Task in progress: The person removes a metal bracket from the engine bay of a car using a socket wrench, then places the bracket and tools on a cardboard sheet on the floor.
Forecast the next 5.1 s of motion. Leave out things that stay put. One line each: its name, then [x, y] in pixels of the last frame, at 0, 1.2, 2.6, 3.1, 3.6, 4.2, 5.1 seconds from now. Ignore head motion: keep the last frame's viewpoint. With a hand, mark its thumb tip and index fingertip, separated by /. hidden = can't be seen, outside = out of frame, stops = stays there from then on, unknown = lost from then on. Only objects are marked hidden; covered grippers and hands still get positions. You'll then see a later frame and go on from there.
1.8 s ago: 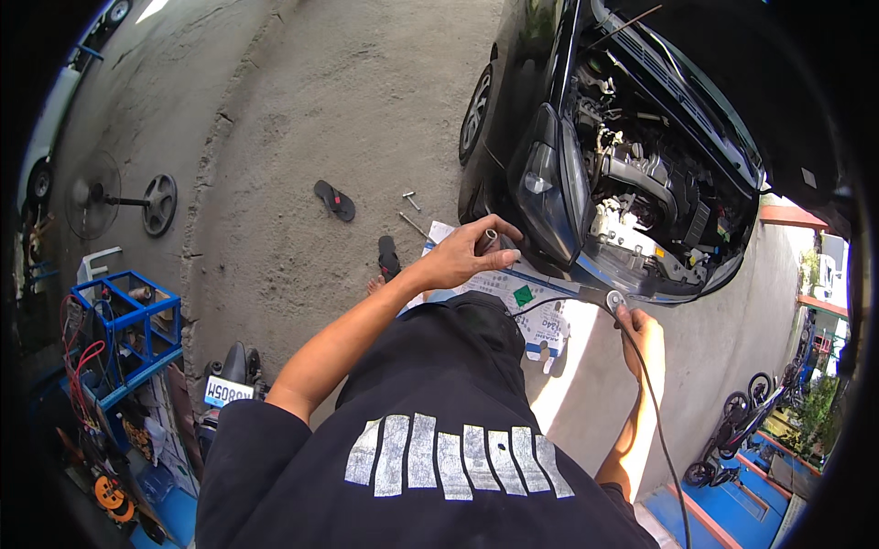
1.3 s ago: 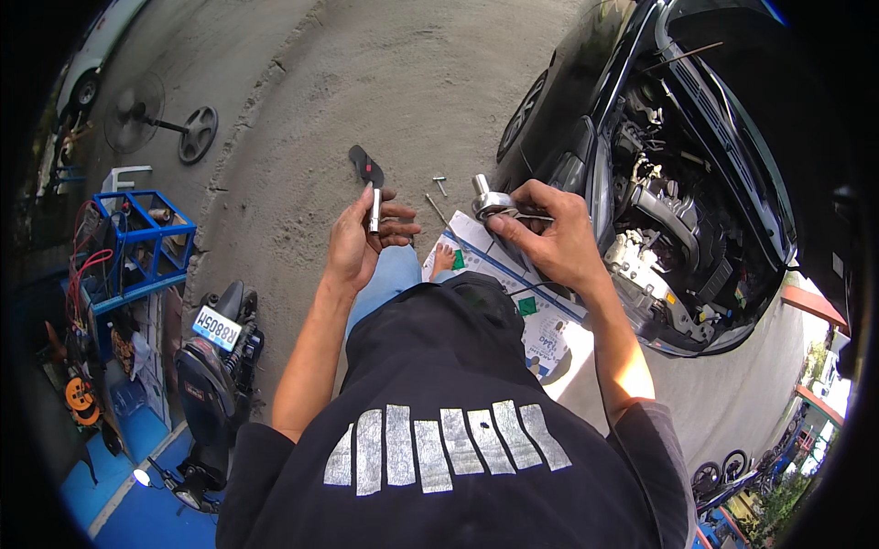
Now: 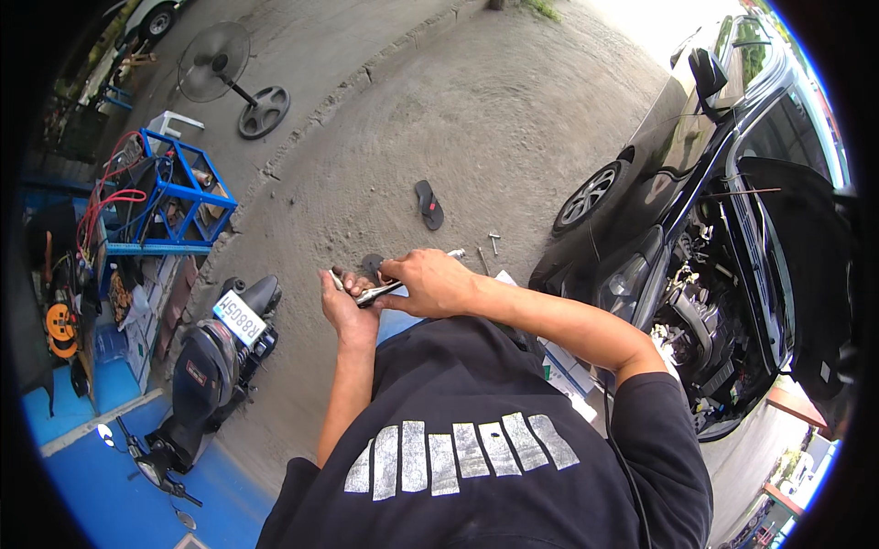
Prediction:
chrome ratchet wrench: [389, 288] hidden hidden hidden [394, 130] [242, 159] [107, 238]
chrome deep socket: [336, 280] [306, 257] [365, 173] [386, 102] [327, 129] [244, 180] hidden
left hand: [318, 270]/[335, 272] [307, 252]/[302, 261] [371, 170]/[359, 174] [386, 97]/[381, 110] [353, 85]/[367, 103] [228, 175]/[237, 169] [199, 277]/[203, 273]
right hand: [386, 300]/[396, 275] [522, 330]/[519, 336] [434, 384]/[426, 383] [575, 316]/[569, 325] [432, 109]/[433, 100] [236, 173]/[247, 161] [112, 238]/[109, 233]

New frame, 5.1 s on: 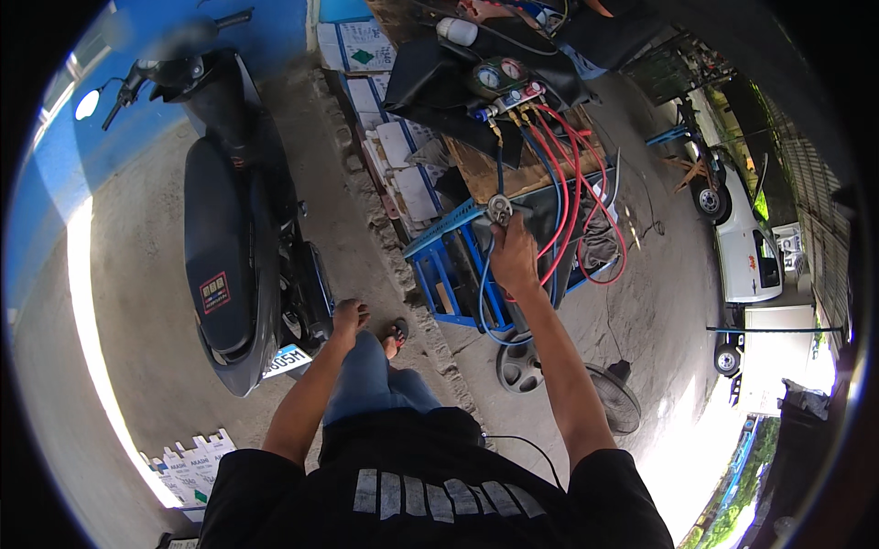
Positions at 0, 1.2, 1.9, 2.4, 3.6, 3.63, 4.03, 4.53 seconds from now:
chrome ratchet wrench: [501, 215] [551, 195] [537, 189] [500, 189] [448, 187] stops
flattened white Akashi carton with round hole: [409, 172] [409, 172] [374, 129] [369, 132] [360, 149] stops
left hand: [358, 297]/[362, 300] [433, 198]/[428, 212] [427, 192]/[423, 207] [415, 196]/[412, 209] [412, 206]/[411, 220] [411, 207]/[409, 220] [407, 209]/[406, 219] [396, 215]/[396, 227]
right hand: [494, 229]/[506, 226] [528, 202]/[547, 198] [520, 192]/[536, 189] [487, 182]/[500, 189] [443, 194]/[453, 185] [441, 195]/[451, 184] [433, 195]/[442, 183] [436, 187]/[439, 183]

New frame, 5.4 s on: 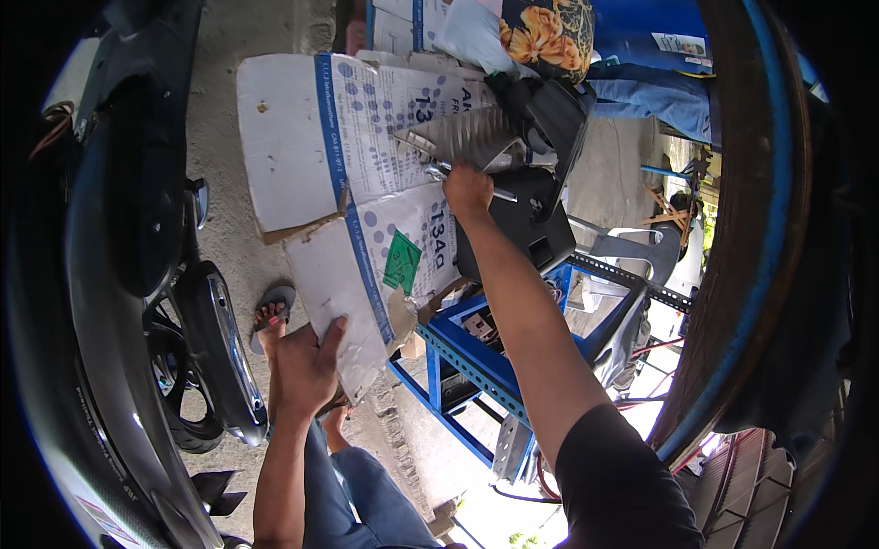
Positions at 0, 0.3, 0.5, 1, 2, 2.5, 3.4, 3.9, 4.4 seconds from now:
chrome ratchet wrench: [467, 183] [471, 174] [469, 180] [445, 191] outside hidden hidden hidden hidden
flattened white Akashi carton with round hole: [374, 199] [371, 174] [323, 182] [192, 279] hidden hidden hidden hidden hidden
left hand: [343, 322]/[338, 323] [312, 276]/[309, 295] [226, 314]/[229, 335] outside/[104, 524] unknown
right hand: [453, 174]/[457, 169] [456, 170]/[462, 163] [457, 171]/[461, 165] [434, 181]/[438, 181] outside unknown

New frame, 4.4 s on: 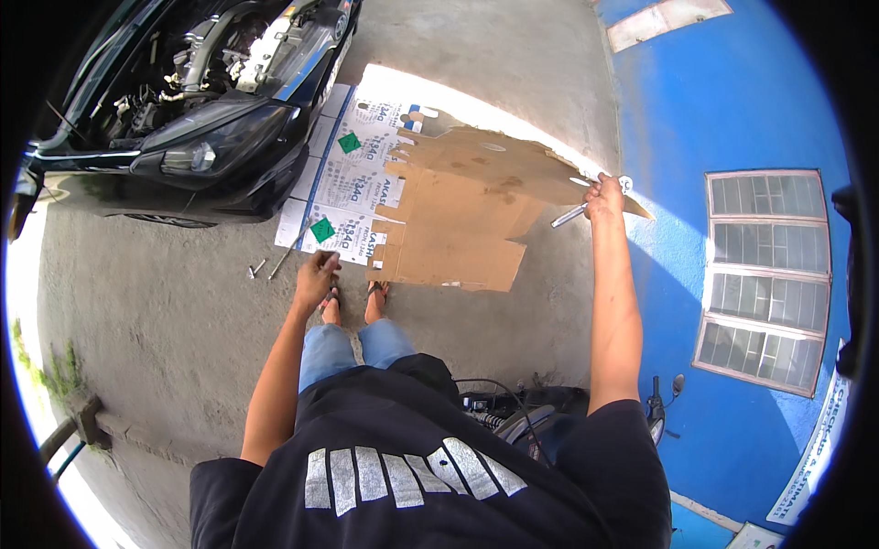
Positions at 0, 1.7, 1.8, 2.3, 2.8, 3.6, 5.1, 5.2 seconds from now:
chrome ratchet wrench: [588, 205] [426, 287] [422, 300] hidden hidden hidden [390, 229] [388, 226]
flattened white Akashi carton with round hole: [474, 206] [418, 203] stops
flattened white Akashi carton: [349, 176] [349, 176] [349, 176] [331, 189] [327, 191] [335, 179] [336, 186] [336, 186]
left hand: [332, 260]/[332, 262] [286, 281]/[282, 282] [293, 264]/[286, 261] [303, 255]/[288, 242] [286, 258]/[281, 255] [290, 225]/[264, 221] [271, 306]/[262, 304] [273, 317]/[263, 315]
right hand: [599, 172]/[598, 176] [422, 268]/[423, 272] [420, 278]/[422, 282] [398, 276]/[397, 282] [394, 253]/[394, 259] [400, 256]/[400, 263] [381, 237]/[388, 238] [383, 229]/[389, 228]

